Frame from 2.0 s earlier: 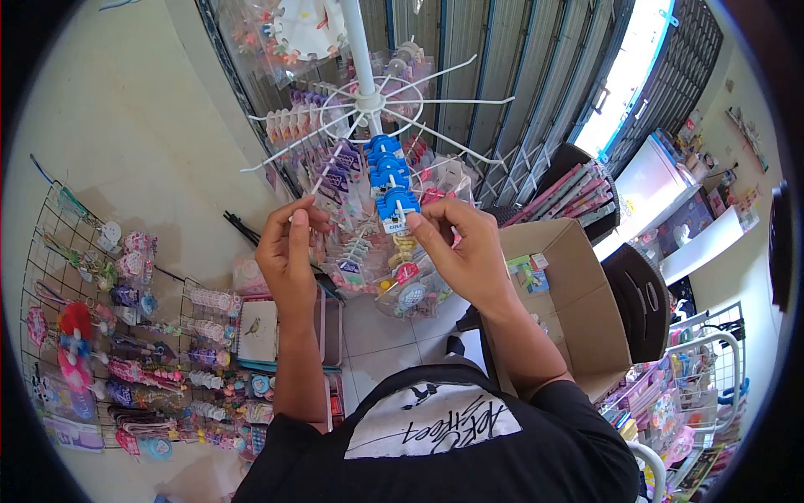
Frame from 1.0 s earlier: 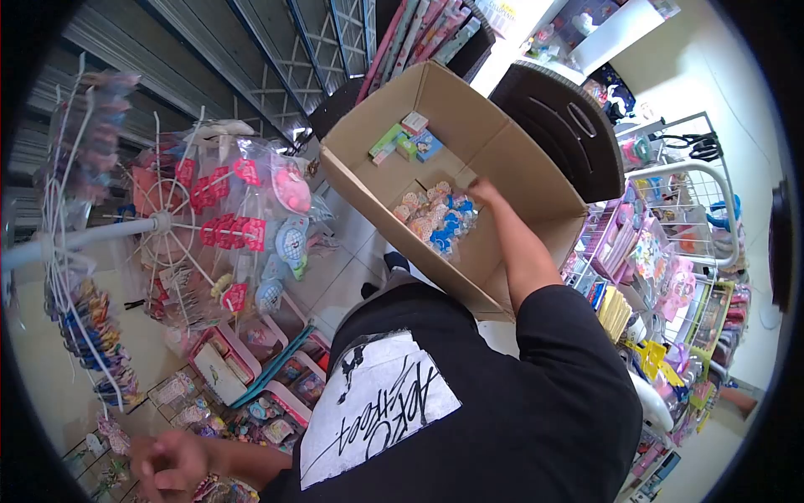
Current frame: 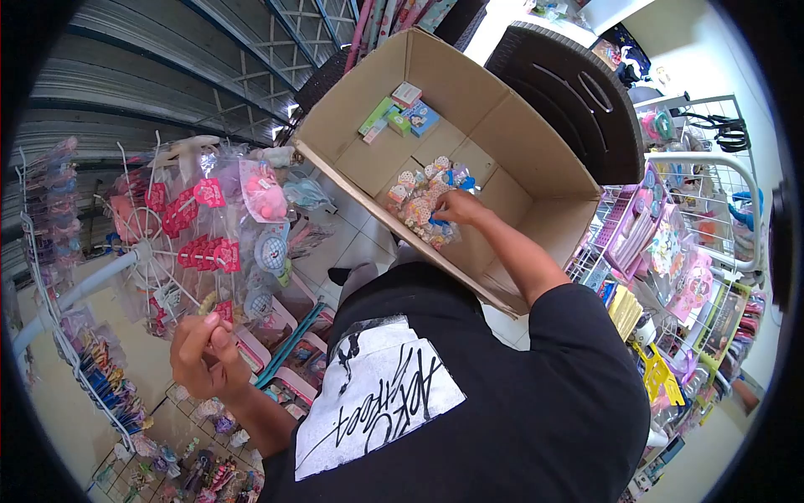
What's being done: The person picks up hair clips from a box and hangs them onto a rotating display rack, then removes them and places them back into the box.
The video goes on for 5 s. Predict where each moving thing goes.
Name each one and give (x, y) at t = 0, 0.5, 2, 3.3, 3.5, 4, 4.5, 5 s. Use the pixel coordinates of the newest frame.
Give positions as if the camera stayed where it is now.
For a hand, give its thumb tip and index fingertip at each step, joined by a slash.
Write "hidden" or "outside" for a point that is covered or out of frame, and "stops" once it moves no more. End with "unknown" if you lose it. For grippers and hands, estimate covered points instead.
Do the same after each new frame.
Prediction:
white rotating display rack: (138, 254) (138, 254) (138, 254) (138, 254) (138, 254) (138, 254) (72, 234) (73, 224)
blue-topped hair clip packet: hidden (440, 190) (247, 278) (85, 364) stops
blue-topped hair clip packet: hidden hidden (263, 338) (151, 452) (192, 466) (184, 431) (163, 426) (157, 420)
left hand: (214, 327)/(206, 318) (256, 303)/(251, 293) (253, 356)/(248, 351) (154, 463)/(149, 461) (190, 473)/(179, 475) (188, 458)/(175, 449) (134, 442)/(120, 445) (131, 433)/(123, 444)
right hand: (436, 218)/(439, 209) (438, 192)/(441, 185) (246, 275)/(245, 274) (95, 367)/(80, 362) (172, 435)/(153, 422) (188, 441)/(178, 434) (155, 435)/(158, 429) (149, 427)/(157, 428)

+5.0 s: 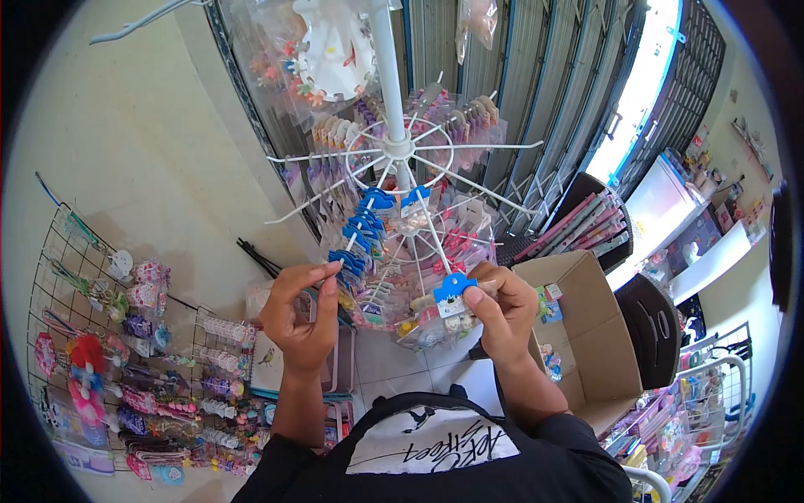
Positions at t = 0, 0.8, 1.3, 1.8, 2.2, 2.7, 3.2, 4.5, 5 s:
white rotating display rack: (398, 148) (407, 222) (407, 222) (407, 222) (407, 222) (407, 222) (407, 222) (407, 222) (396, 145)
blue-topped hair clip packet: (455, 299) (417, 208) stops
blue-topped hair clip packet: hidden hidden hidden (539, 376) (534, 377) (585, 330) (600, 304) (571, 291) (449, 313)
polka-dot hair clip packet: hidden hidden hidden hidden hidden (566, 331) (568, 301) (538, 360) (343, 305)
left hand: (330, 280)/(316, 271) (339, 351)/(319, 347) (533, 362)/(551, 336) (493, 374)/(494, 353) (510, 371)/(510, 354) (534, 334)/(535, 324) (570, 311)/(568, 311) (526, 364)/(527, 356) (336, 317)/(330, 316)
right hand: (465, 293)/(470, 300) (470, 264)/(476, 243) (565, 329)/(566, 329) (527, 383)/(533, 378) (522, 383)/(523, 383) (575, 331)/(576, 336) (584, 318)/(576, 317) (567, 285)/(561, 291) (459, 296)/(457, 297)

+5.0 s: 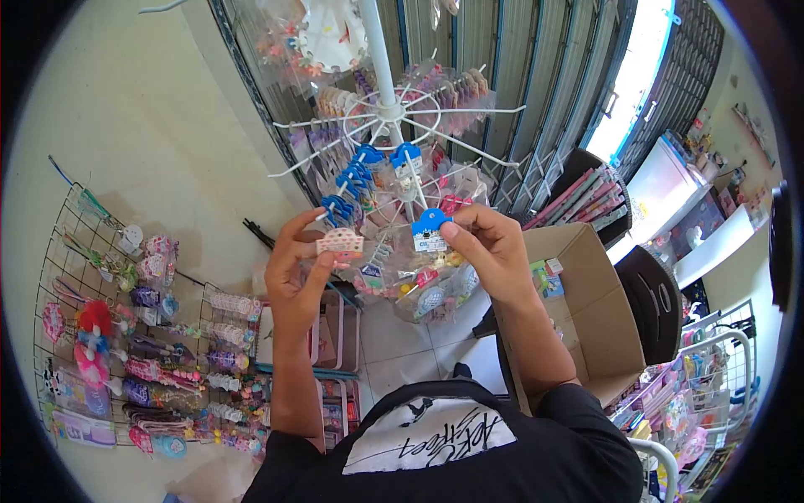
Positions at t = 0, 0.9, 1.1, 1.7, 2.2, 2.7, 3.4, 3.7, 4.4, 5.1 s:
white rotating display rack: (391, 113) (379, 113) (379, 113) (389, 119) (393, 112) (393, 112) (384, 183) stops
blue-topped hair clip packet: (431, 235) (389, 170) (389, 170) (389, 170) (389, 170) (389, 170) hidden hidden hidden hidden
polka-dot hair clip packet: (339, 246) (339, 262) (395, 286) (438, 237) (438, 228) (409, 183) (403, 183) stops
left hand: (332, 257)/(327, 256) (316, 267)/(316, 268) (382, 294)/(377, 286) (341, 243)/(323, 206) (343, 240)/(328, 202) (323, 230)/(313, 198) (484, 313)/(487, 291) (539, 329)/(554, 311) (537, 313)/(547, 297) (540, 311)/(547, 298)
right hand: (445, 233)/(445, 237) (438, 245)/(446, 222) (404, 294)/(402, 281) (448, 236)/(448, 255) (454, 224)/(452, 244) (419, 179)/(426, 195) (576, 277)/(573, 284) (543, 348)/(546, 346) (543, 351)/(544, 348) (548, 354)/(548, 352)

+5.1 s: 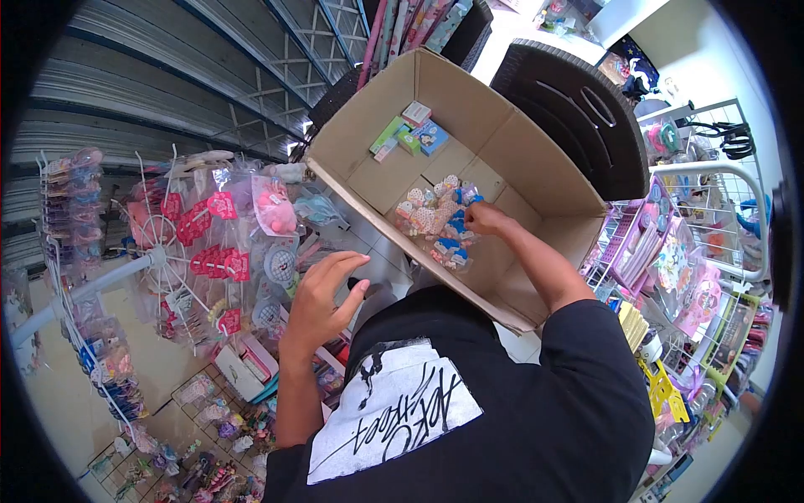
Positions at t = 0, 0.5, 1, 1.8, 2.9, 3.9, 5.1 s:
blue-topped hair clip packet: (459, 221) (466, 196) (394, 231) (347, 253) (312, 319) (129, 420) (125, 412)
blue-topped hair clip packet: hidden hidden hidden (463, 204) (479, 161) (145, 430) (153, 431)
left hand: (363, 286)/(363, 260) (362, 279)/(364, 255) (393, 240)/(395, 233) (345, 260)/(351, 256) (304, 328)/(308, 322) (133, 437)/(119, 421) (150, 454)/(133, 441)
right hand: (467, 226)/(468, 222) (468, 189)/(470, 184) (409, 182)/(399, 182) (467, 223)/(471, 209) (478, 157)/(479, 157) (149, 436)/(128, 423) (156, 439)/(154, 428)

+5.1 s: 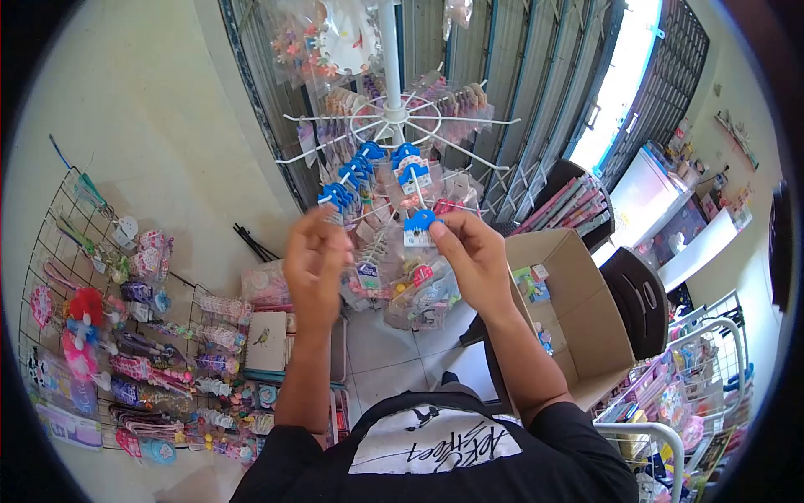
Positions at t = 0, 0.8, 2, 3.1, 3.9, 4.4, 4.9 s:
white rotating display rack: (394, 116) (396, 115) (408, 190) (408, 190) (408, 190) (391, 118) (395, 115)
blue-topped hair clip packet: (421, 231) (417, 178) hidden hidden (418, 178) stops
blue-topped hair clip packet: hidden hidden hidden (562, 263) (491, 233) (441, 219) (433, 214)
blue-topped hair clip packet: hidden hidden hidden (548, 267) (383, 274) (333, 227) (332, 223)
left hand: (350, 239)/(347, 214) (330, 215)/(329, 194) (515, 328)/(534, 302) (539, 263)/(545, 270) (380, 272)/(384, 266) (324, 226)/(331, 224) (327, 226)/(328, 217)
right hand: (436, 233)/(431, 231) (436, 184)/(442, 175) (525, 361)/(528, 362) (565, 272)/(565, 280) (496, 234)/(487, 241) (455, 220)/(449, 228) (446, 214)/(444, 224)

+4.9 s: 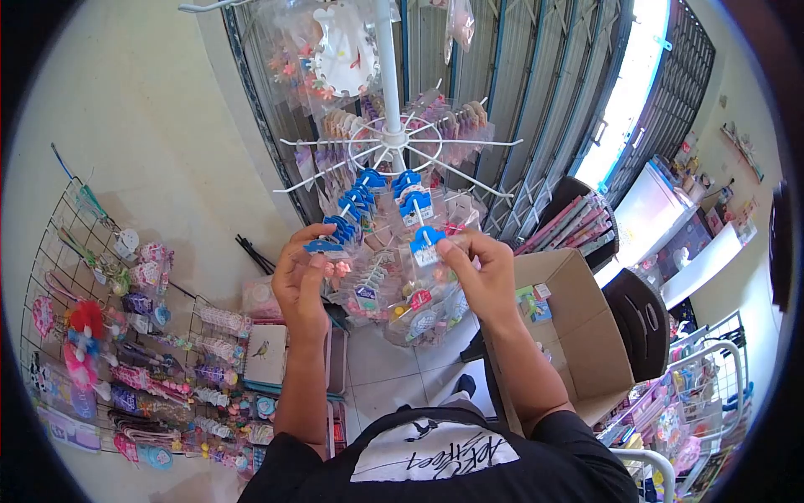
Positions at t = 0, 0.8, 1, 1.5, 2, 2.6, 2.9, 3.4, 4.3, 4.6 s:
white rotating display rack: (394, 138) (387, 142) (387, 142) (395, 138) (399, 212) stops
blue-topped hair clip packet: (428, 248) (420, 212) (420, 212) (420, 212) hidden hidden hidden hidden hidden hidden
blue-topped hair clip packet: (327, 254) (425, 288) (435, 256) (439, 255) (417, 220) stops
blue-topped hair clip packet: hidden hidden hidden hidden hidden hidden hidden (546, 352) (517, 322) (522, 323)
blue-topped hair clip packet: hidden hidden hidden hidden hidden hidden hidden hidden (514, 383) (563, 342)
left hand: (321, 258)/(322, 249) (372, 300)/(369, 280) (329, 269)/(313, 229) (336, 262)/(326, 227) (321, 272)/(309, 243) (527, 354)/(545, 333) (507, 362)/(526, 341) (519, 353)/(533, 331) (514, 319)/(515, 326) (514, 318)/(519, 327)
right hand: (442, 246)/(440, 255) (437, 291)/(432, 291) (449, 251)/(442, 258) (454, 248)/(448, 261) (469, 247)/(481, 259) (539, 357)/(538, 363) (530, 387)/(536, 389) (544, 362)/(549, 358) (517, 392)/(518, 394) (568, 334)/(566, 332)

